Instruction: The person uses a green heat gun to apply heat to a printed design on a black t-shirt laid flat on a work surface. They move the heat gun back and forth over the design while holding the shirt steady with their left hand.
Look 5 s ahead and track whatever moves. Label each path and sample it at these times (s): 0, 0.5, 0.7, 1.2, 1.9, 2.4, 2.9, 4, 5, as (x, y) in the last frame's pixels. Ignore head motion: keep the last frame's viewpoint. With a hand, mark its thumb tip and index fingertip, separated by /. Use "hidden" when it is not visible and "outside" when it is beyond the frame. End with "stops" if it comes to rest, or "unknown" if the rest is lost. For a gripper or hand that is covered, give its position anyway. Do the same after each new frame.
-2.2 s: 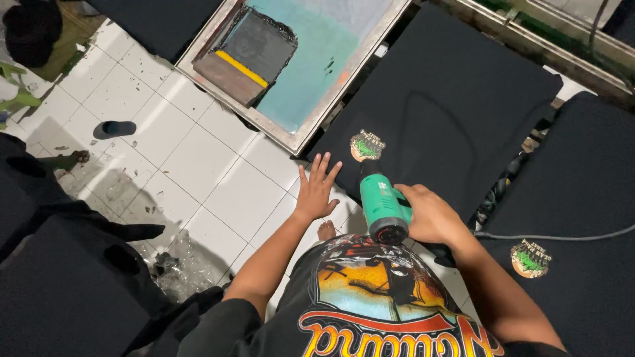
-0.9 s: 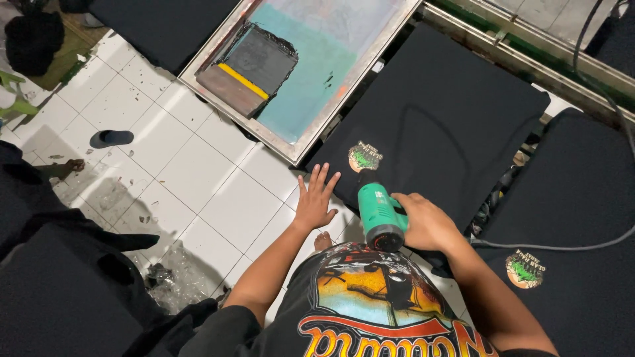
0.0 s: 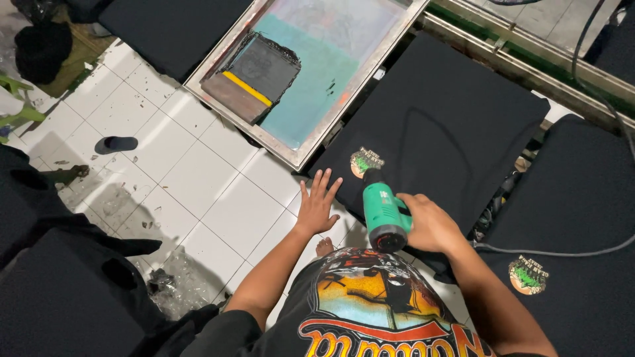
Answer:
green heat gun: (382, 208) (384, 209) (383, 210) (382, 207) (386, 205) (391, 207) (392, 199) (387, 202) (380, 209)
right hand: (412, 234)/(398, 195) (398, 238)/(402, 196) (400, 238)/(399, 198) (395, 236)/(400, 195) (402, 235)/(403, 194) (408, 235)/(402, 194) (409, 231)/(405, 187) (402, 233)/(401, 191) (391, 240)/(393, 197)

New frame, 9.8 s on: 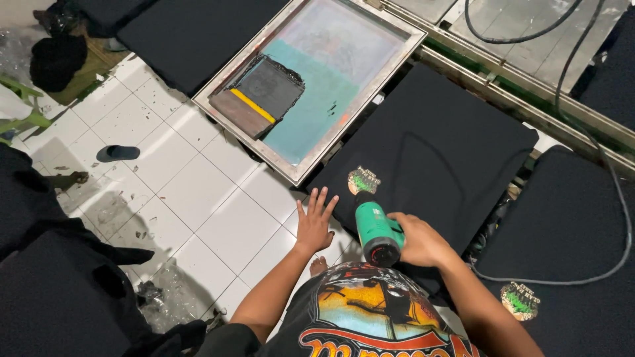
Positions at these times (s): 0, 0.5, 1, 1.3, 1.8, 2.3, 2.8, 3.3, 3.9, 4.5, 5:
left hand: (331, 233)/(337, 196) (332, 233)/(337, 196) (331, 234)/(337, 196) (330, 234)/(337, 197) (331, 234)/(336, 197) (332, 234)/(337, 196) (333, 234)/(337, 196) (333, 233)/(337, 195) (332, 233)/(337, 196) (342, 220)/(338, 198) (340, 214)/(341, 187)
right hand: (388, 258)/(388, 216) (389, 257)/(388, 214) (388, 255)/(386, 214) (385, 258)/(380, 219) (386, 261)/(382, 220) (387, 262)/(383, 216) (387, 265)/(383, 220) (387, 268)/(383, 223) (389, 271)/(388, 227) (391, 256)/(386, 221) (407, 254)/(390, 215)

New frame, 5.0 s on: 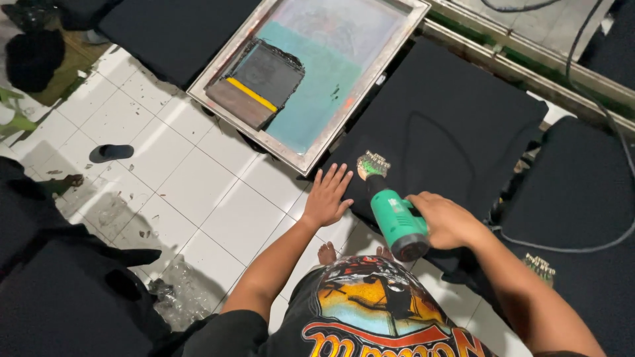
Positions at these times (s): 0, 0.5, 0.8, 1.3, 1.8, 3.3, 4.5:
green heat gun: (394, 215) (394, 221) (389, 228) (394, 224) (401, 216) (409, 201) (410, 201)
left hand: (353, 200)/(351, 172) (356, 199)/(353, 171) (356, 201)/(353, 172) (356, 201)/(352, 172) (357, 199)/(351, 170) (348, 208)/(348, 174) (337, 216)/(353, 190)
right hand: (428, 236)/(407, 199) (427, 243)/(409, 206) (416, 250)/(400, 212) (421, 246)/(403, 206) (425, 236)/(410, 201) (423, 227)/(412, 188) (412, 241)/(417, 220)

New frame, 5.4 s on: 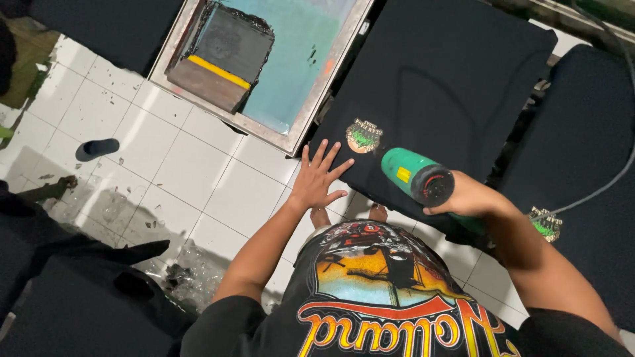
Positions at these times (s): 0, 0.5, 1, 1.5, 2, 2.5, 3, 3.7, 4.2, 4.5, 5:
green heat gun: (412, 174) (410, 156) (373, 162) (354, 164) (379, 166) (410, 155) (406, 160) (395, 133) (382, 135) (397, 140) (419, 153)
left hand: (348, 193)/(354, 159) (349, 191)/(355, 158) (347, 199)/(353, 160) (339, 201)/(350, 161) (339, 200)/(351, 161) (339, 199)/(352, 161) (336, 200)/(352, 163) (339, 197)/(353, 160) (348, 186)/(353, 158) (352, 170)/(341, 134) (355, 168)/(340, 127)
right hand: (422, 212)/(424, 195) (419, 193)/(422, 178) (379, 200)/(382, 152) (377, 201)/(372, 152) (390, 204)/(387, 173) (414, 192)/(413, 180) (411, 198)/(408, 189) (406, 170)/(412, 159) (394, 173)/(398, 158) (405, 180)/(408, 161) (428, 192)/(430, 177)

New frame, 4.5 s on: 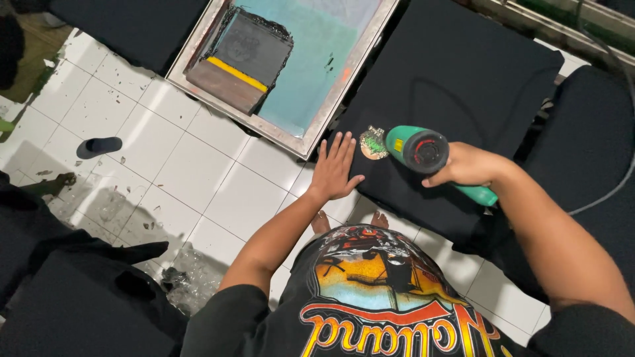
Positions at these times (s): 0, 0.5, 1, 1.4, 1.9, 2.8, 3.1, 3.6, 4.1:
green heat gun: (413, 148) (436, 161) (456, 150) (512, 111) (518, 131) (522, 150) (520, 152) (515, 156) (509, 158)
left hand: (365, 176)/(355, 141) (368, 174)/(354, 134) (368, 174)/(354, 134) (369, 172)/(354, 133) (400, 177)/(383, 137) (419, 185)/(409, 145) (411, 182)/(397, 143) (399, 176)/(389, 136) (383, 170)/(379, 130)
right hand: (421, 187)/(423, 169) (444, 200)/(446, 185) (457, 195)/(445, 177) (498, 149)/(545, 105) (514, 161)/(551, 125) (518, 182)/(550, 143) (517, 181)/(547, 146) (512, 187)/(542, 151) (499, 189)/(538, 153)

